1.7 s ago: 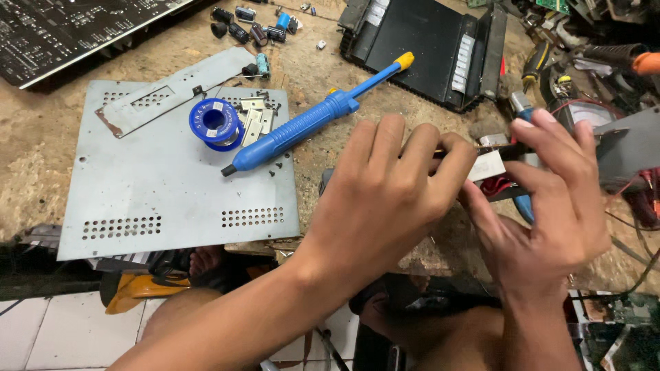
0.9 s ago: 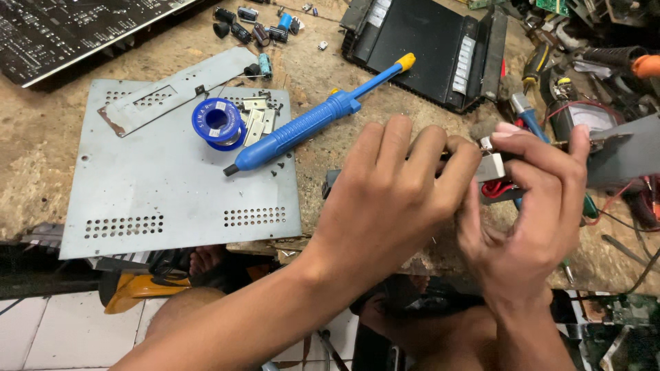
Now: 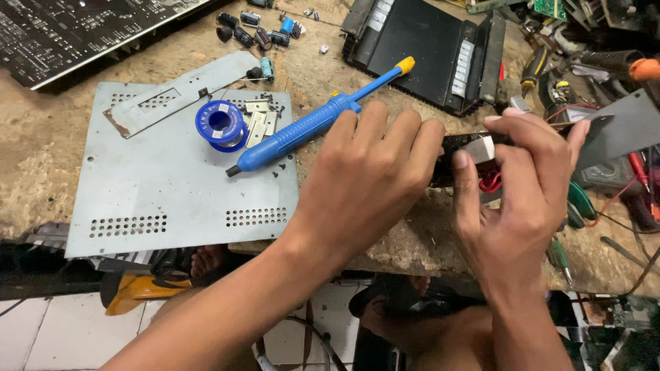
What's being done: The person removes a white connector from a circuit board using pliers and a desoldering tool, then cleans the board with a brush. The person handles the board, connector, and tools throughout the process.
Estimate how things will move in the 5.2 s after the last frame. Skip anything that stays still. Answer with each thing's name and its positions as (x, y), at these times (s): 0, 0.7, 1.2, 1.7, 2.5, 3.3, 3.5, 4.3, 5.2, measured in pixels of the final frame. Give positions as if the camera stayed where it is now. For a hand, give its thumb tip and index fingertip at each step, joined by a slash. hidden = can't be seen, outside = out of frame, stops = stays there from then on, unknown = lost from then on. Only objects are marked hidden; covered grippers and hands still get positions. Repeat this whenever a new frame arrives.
blue-green circuit board with gray end plate: (476, 168) (463, 157) (462, 151) (465, 136) (475, 135) (454, 129) (449, 132) (476, 124) (469, 125)
white ceramic block connector: (478, 150) (480, 148) (481, 142) (465, 117) (471, 114) (461, 104) (462, 107) (465, 118) (459, 122)
left hand: (412, 129)/(411, 157) (409, 125)/(409, 158) (411, 126)/(412, 153) (435, 107)/(408, 127) (440, 105)/(408, 126) (411, 97)/(405, 126) (420, 102)/(408, 129) (426, 106)/(421, 133) (414, 109)/(413, 136)
right hand: (465, 150)/(478, 163) (471, 142)/(497, 162) (473, 140)/(489, 152) (486, 99)/(483, 122) (460, 128)/(495, 110) (461, 109)/(486, 136) (467, 107)/(482, 142) (492, 103)/(485, 146) (486, 101)/(470, 161)

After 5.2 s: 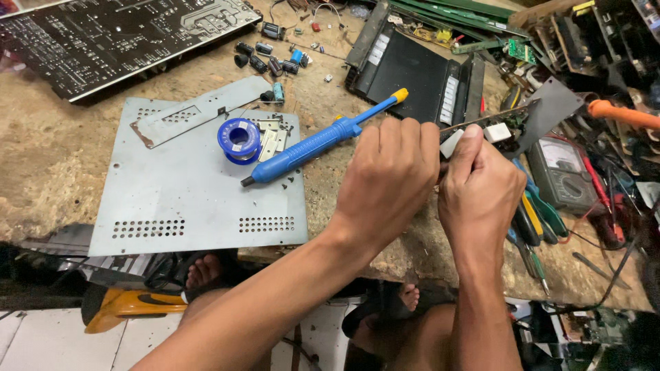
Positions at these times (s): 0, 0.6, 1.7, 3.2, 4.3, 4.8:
blue-green circuit board with gray end plate: (459, 146) (452, 146) (469, 161) (476, 161) stops
white ceramic block connector: (451, 144) (445, 145) (459, 168) (468, 162) (479, 172) (479, 166)
left hand: (416, 132)/(414, 154) (408, 135)/(408, 153) (432, 161)/(424, 187) (450, 164)/(427, 185) (446, 160)/(435, 192) (443, 160)/(434, 188)
right hand: (473, 128)/(459, 178) (467, 131)/(464, 180) (477, 155)/(475, 207) (488, 162)/(464, 191) (479, 171)/(473, 205) (478, 172)/(483, 175)

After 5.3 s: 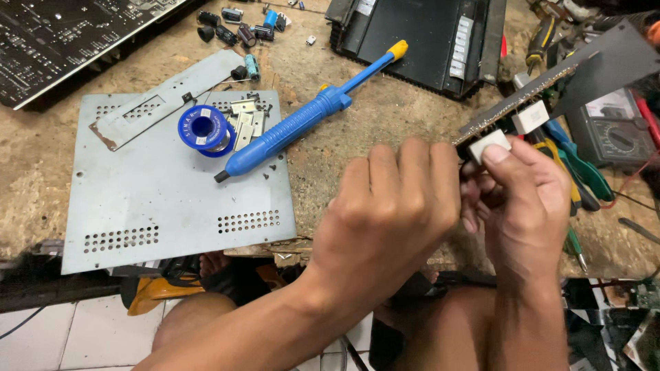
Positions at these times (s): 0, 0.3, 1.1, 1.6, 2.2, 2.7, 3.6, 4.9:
blue-green circuit board with gray end plate: (474, 136) (476, 135) (477, 141) (479, 139) (476, 137) (479, 141) (503, 149) (463, 205)
white ceramic block connector: (489, 145) (483, 152) (487, 152) (485, 149) (490, 139) (496, 148) (509, 153) hidden
left hand: (430, 148)/(423, 189) (434, 146)/(425, 188) (425, 146)/(420, 181) (422, 145)/(421, 182) (421, 140)/(419, 176) (459, 150)/(423, 186) (434, 151)/(434, 190) (452, 250)/(444, 264)
right hand: (487, 148)/(483, 162) (483, 152)/(473, 176) (499, 164)/(498, 141) (487, 154)/(522, 151) (483, 144)/(501, 132) (505, 141)/(511, 145) (516, 156)/(520, 154) (473, 273)/(485, 262)

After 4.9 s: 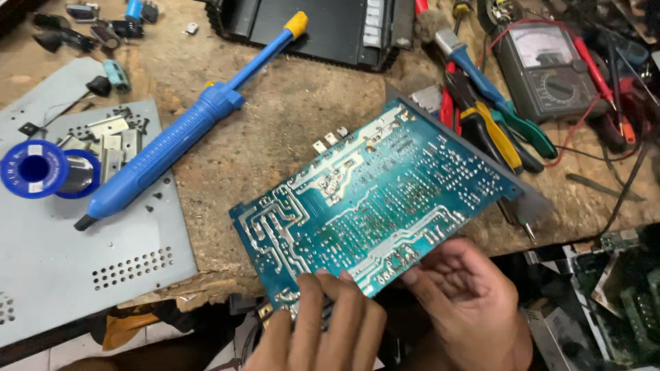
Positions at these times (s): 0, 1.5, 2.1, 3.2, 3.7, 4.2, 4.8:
blue-green circuit board with gray end plate: (376, 203) (377, 192) (371, 200) (323, 192) (287, 189) (285, 190) (275, 198)
yellow and black pliers: (483, 124) (483, 124) (483, 124) (483, 124) (473, 126) outside (435, 226)
left hand: (345, 275)/(343, 291) (351, 283)/(335, 296) (317, 297)/(324, 288) (325, 264)/(321, 261) (297, 260)/(289, 254) (292, 259)/(283, 254) (287, 266)/(284, 256)
right hand: (406, 273)/(419, 258) (404, 248)/(404, 222) (388, 259)/(391, 234) (583, 225)/(562, 194) (476, 157)/(491, 142) outside (454, 263)/(484, 272)

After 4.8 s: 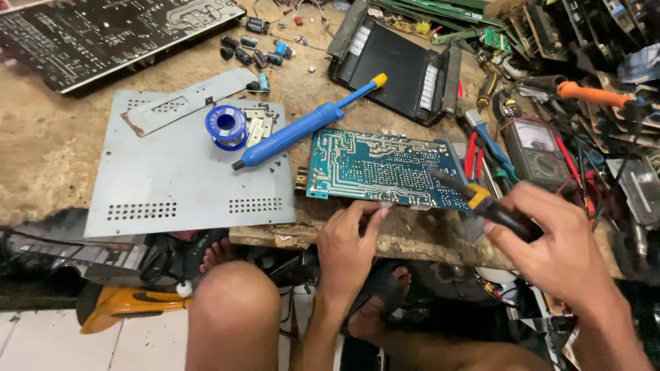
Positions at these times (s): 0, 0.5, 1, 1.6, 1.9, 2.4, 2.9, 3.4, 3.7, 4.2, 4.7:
blue-green circuit board with gray end plate: (387, 170) (378, 161) (375, 164) (377, 163) (379, 164) (380, 166) (380, 166) (376, 164) stops
yellow and black pliers: (483, 201) (441, 196) (443, 200) (541, 207) (497, 166) (448, 206) (447, 208) (447, 215) (444, 216) (445, 221) (465, 210)
right hand: (491, 225)/(508, 230) (450, 211)/(462, 210) (459, 217)/(466, 211) (560, 195)/(537, 175) (465, 206)/(464, 186) (458, 219)/(474, 224) (465, 226)/(482, 224) (462, 230)/(461, 199) (457, 236)/(453, 198) (450, 237)/(458, 211) (466, 221)/(459, 222)

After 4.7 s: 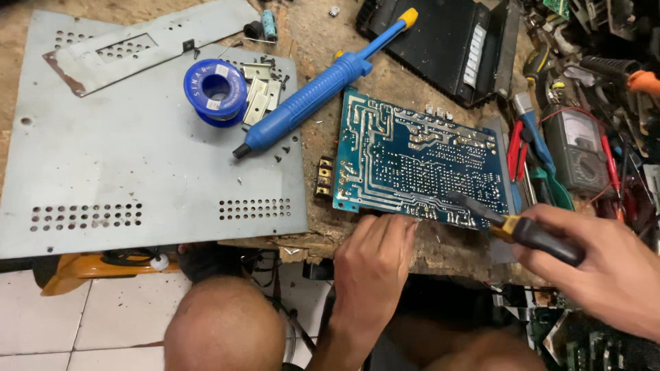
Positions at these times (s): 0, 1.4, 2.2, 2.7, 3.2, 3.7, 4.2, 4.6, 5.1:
blue-green circuit board with gray end plate: (421, 160) (452, 165) (455, 177) stops
white ceramic block connector: hidden (474, 254) outside outside (586, 290) (629, 201) (560, 124) (543, 100) (510, 67)
yellow and black pliers: (511, 227) (548, 191) (548, 191) (548, 191) (548, 191) (548, 191) (542, 193) outside (573, 110)
left hand: (413, 225)/(407, 234) (466, 274)/(456, 259) outside outside (599, 301)/(571, 276) (630, 207)/(601, 188) (556, 124)/(542, 120) (546, 90)/(540, 89) (516, 59)/(512, 57)
right hand: (524, 251)/(511, 247) (541, 238)/(561, 260) outside outside (589, 303)/(612, 283) (578, 187)/(593, 161) (547, 216)/(562, 214) outside (613, 136)/(598, 135)

